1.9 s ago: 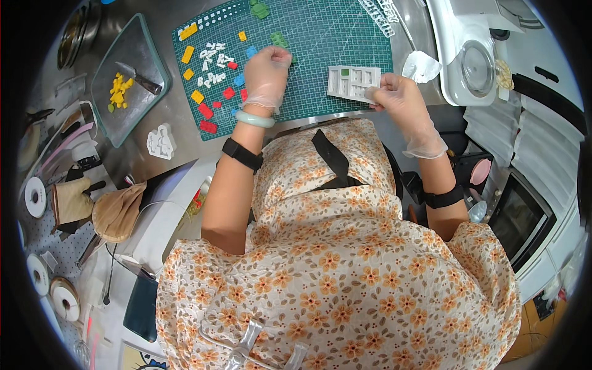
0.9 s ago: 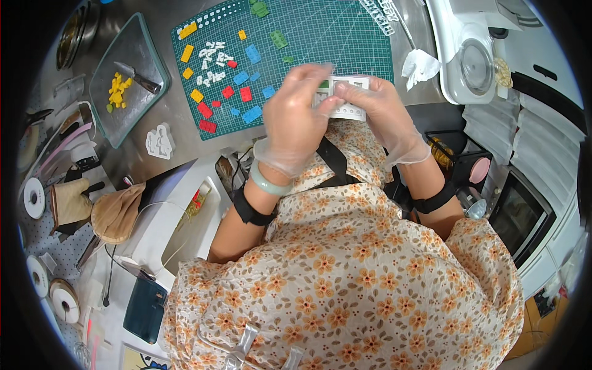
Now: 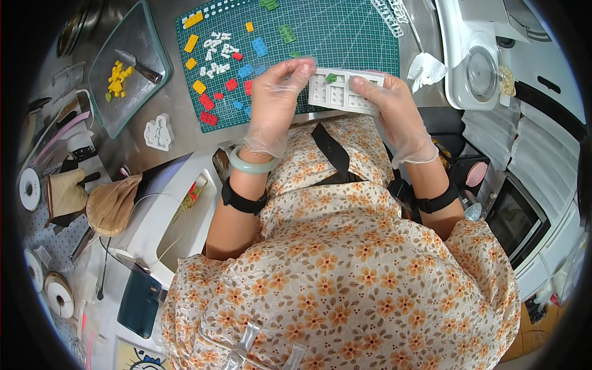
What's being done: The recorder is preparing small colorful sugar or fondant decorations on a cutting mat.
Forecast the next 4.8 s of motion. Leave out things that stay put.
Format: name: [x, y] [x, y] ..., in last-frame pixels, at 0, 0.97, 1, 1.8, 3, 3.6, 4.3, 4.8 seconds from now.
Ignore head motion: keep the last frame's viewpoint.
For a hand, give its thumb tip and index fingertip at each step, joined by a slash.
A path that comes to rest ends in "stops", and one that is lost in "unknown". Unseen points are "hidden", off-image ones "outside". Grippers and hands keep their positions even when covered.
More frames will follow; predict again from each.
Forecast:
white silicone brick mold: [346, 91] [353, 69] [346, 71] stops
small square green fondant brick: [331, 79] [281, 67] stops
left hand: [313, 70]/[313, 62] [269, 61]/[267, 53] [266, 61]/[264, 52] [304, 57]/[330, 58] [283, 84]/[292, 76] [274, 76]/[287, 71] [269, 77]/[282, 72] [265, 79]/[276, 75]
right hand: [354, 81]/[345, 82] [358, 73]/[376, 46] [358, 75]/[375, 44] [321, 96]/[317, 84] [364, 67]/[375, 64] [364, 66]/[371, 62] [371, 67]/[374, 61] [372, 66]/[374, 57]

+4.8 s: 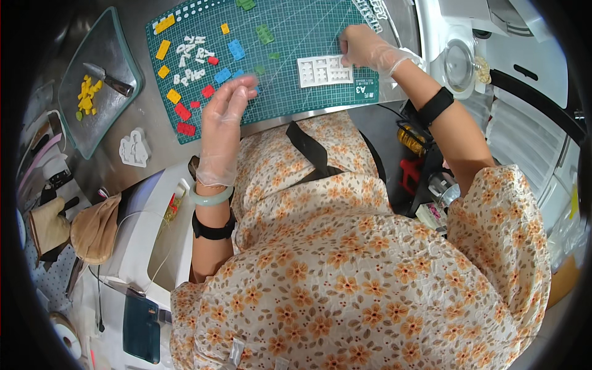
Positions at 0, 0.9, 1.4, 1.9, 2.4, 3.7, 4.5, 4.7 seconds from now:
white silicone brick mold: [326, 71] [326, 71] [326, 71] [326, 71] [323, 69] [303, 72] [309, 108] [306, 104]
small green fondant lump: hidden hidden hidden hidden hidden [320, 83] [303, 95] [301, 89]
left hand: [244, 85]/[254, 79] [237, 90]/[250, 82] [229, 82]/[243, 73] [230, 83]/[243, 74] [241, 82]/[250, 74] [322, 94]/[320, 69] [305, 104]/[303, 87] [299, 96]/[303, 83]
right hand: [348, 62]/[349, 54] [345, 59]/[345, 51] [341, 63]/[343, 50] [344, 68]/[346, 55] [343, 65]/[347, 52] [332, 78]/[321, 83] [306, 103]/[305, 108] [303, 102]/[302, 103]

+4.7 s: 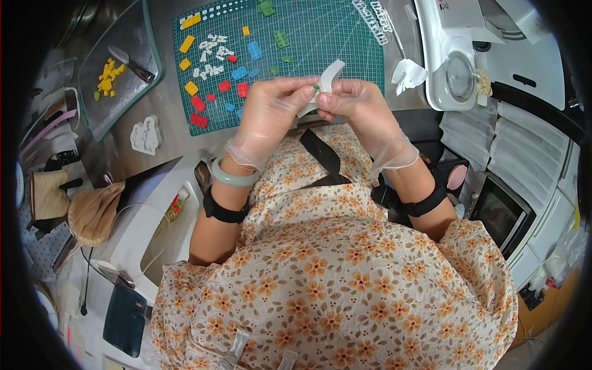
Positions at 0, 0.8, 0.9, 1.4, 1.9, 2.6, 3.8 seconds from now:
white silicone brick mold: [324, 85] [340, 66] [335, 68] stops
white Happy Birthday cutter: [372, 20] [372, 20] [372, 20] [356, 17] [349, 29] stops
slim silver craft knife: [398, 40] [398, 40] [398, 40] [398, 40] [396, 15] outside [115, 173]
left hand: [314, 94]/[318, 83] [257, 35]/[259, 31] [254, 29]/[256, 25] [242, 29]/[243, 24] [238, 34]/[235, 27] [264, 37]/[261, 24] [121, 138]/[139, 121]
right hand: [318, 98]/[316, 101] [358, 80]/[362, 74] [372, 57]/[378, 50] [361, 36]/[361, 28] [392, 23]/[395, 21] [351, 29]/[348, 26] [170, 141]/[176, 133]

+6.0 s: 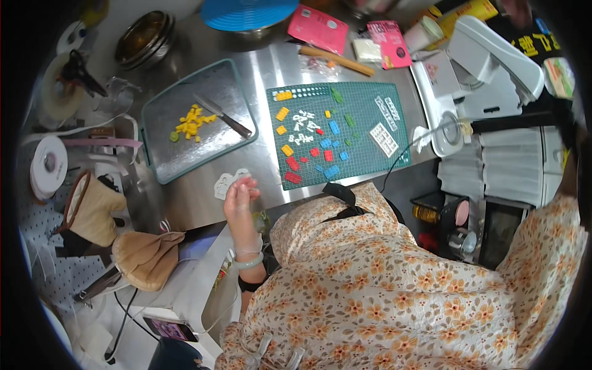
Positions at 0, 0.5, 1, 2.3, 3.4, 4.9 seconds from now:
wooden rolling pin: [338, 60] [338, 60] [330, 57] [389, 74] stops
clear bag of white fondant: [366, 51] [366, 51] [366, 51] [367, 35] [354, 217] [332, 228]
left hand: [240, 184]/[251, 178] [281, 185]/[284, 180] [332, 152]/[328, 149] [381, 105]/[369, 92] [374, 228]/[360, 208] [336, 241]/[333, 241]
right hand: outside [345, 76]/[350, 74] [344, 67]/[342, 66] [384, 40]/[383, 37] [375, 218]/[377, 210] [359, 236]/[361, 231]

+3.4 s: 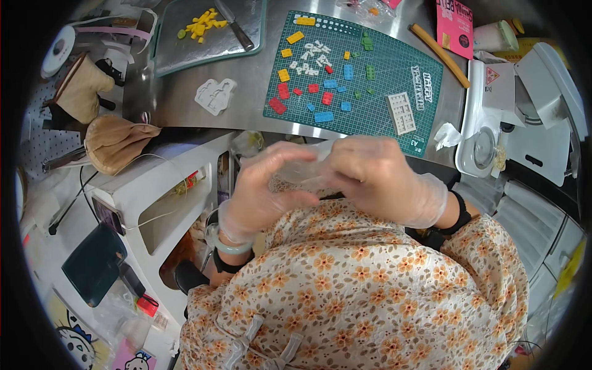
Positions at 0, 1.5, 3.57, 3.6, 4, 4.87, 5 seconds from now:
clear bag of white fondant: [310, 171] [269, 172] [355, 132] [351, 133] [380, 112] [474, 128] [475, 135]
left hand: [320, 195]/[312, 160] [263, 185]/[253, 182] [228, 160]/[228, 160] [227, 167]/[226, 168] [322, 136]/[314, 92] [456, 53]/[449, 43] [458, 56]/[456, 45]
right hand: [324, 182]/[330, 173] [284, 192]/[287, 185] [434, 140]/[441, 141] [433, 139]/[439, 140] [433, 141]/[434, 147] [484, 120]/[469, 120] [486, 130]/[472, 130]

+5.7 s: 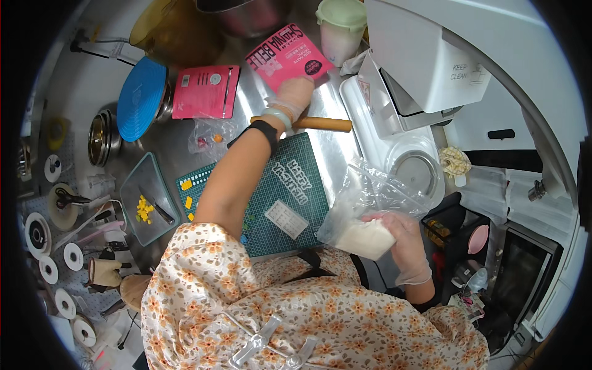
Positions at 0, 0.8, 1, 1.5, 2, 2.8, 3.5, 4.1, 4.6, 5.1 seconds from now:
clear bag of white fondant: [368, 225] [365, 191] [365, 179] [316, 90] [302, 96] stops
pink pouch with black lettering: [288, 60] [292, 71] [286, 70] [190, 130] [210, 332] [202, 335] [265, 62] [197, 242] [194, 355] [203, 341]
left hand: [306, 89]/[302, 87] [291, 60]/[279, 57] [282, 66]/[271, 63] [168, 145]/[158, 137] [207, 301]/[207, 301] [193, 285]/[188, 286] [209, 173]/[201, 158] [198, 223]/[193, 203] [213, 337]/[226, 332] [196, 316]/[198, 308]
right hand: [385, 216]/[369, 219] [390, 177]/[370, 180] [388, 160]/[370, 161] [321, 95]/[327, 94] [242, 300]/[236, 298] [248, 310]/[245, 312] [260, 45]/[268, 35] [226, 190]/[210, 186] [241, 333]/[217, 334] [248, 328]/[241, 332]

